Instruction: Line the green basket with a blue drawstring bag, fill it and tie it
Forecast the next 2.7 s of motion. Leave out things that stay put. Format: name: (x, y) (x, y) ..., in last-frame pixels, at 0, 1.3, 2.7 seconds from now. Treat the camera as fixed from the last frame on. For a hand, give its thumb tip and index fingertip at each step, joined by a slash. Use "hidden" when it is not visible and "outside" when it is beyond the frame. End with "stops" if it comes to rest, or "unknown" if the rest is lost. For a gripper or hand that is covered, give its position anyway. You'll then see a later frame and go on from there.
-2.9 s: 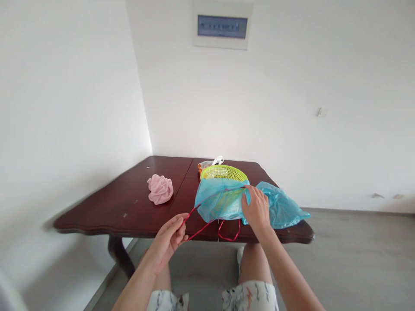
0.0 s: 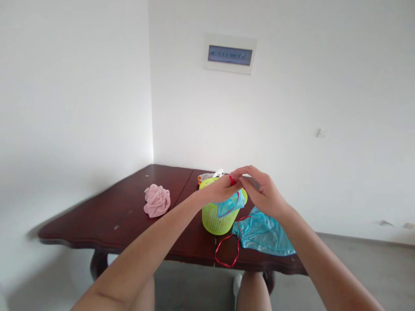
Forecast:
blue drawstring bag: (230, 203) (231, 217) (248, 156)
green plastic basket: (219, 216) (219, 216) (218, 202)
right hand: (244, 179)/(234, 177) (235, 189)/(225, 189) (251, 157)/(261, 144)

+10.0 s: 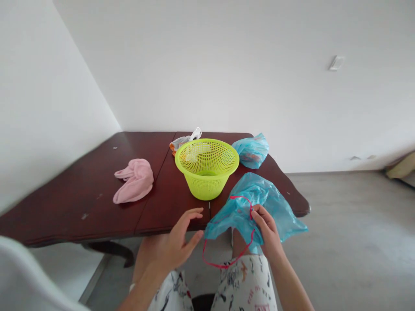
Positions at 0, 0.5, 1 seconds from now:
blue drawstring bag: (256, 210) (241, 239) (269, 287)
left hand: (199, 227)/(200, 215) (213, 236)/(206, 209) (240, 271)/(229, 233)
right hand: (251, 211)/(251, 219) (274, 235)/(266, 236) (298, 269)/(281, 256)

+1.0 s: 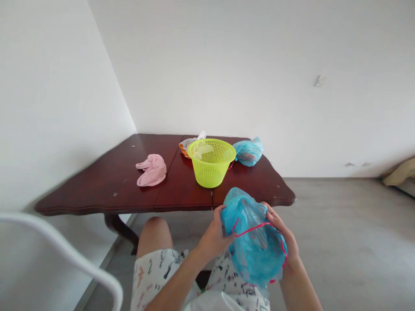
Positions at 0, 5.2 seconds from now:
blue drawstring bag: (253, 238) (213, 158)
left hand: (234, 233)/(227, 208) (213, 155)/(213, 155)
right hand: (267, 211)/(260, 211) (217, 148)/(217, 151)

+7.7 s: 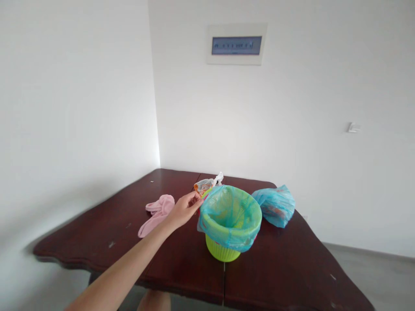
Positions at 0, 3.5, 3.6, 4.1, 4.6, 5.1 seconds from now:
white and orange plastic bag: (207, 185) hidden hidden (271, 198) (222, 216) (222, 216)

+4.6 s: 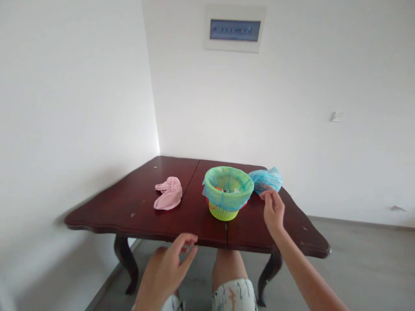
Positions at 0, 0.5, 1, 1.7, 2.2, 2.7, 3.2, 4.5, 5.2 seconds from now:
blue drawstring bag: (228, 187) (228, 185) (228, 184) (229, 188) (231, 188) (230, 181) (231, 175) (238, 176) (233, 189)
right hand: (264, 193)/(259, 194) (242, 204)/(239, 203) (235, 210)/(234, 205) (249, 196)/(248, 200) (253, 186)/(259, 195) unknown

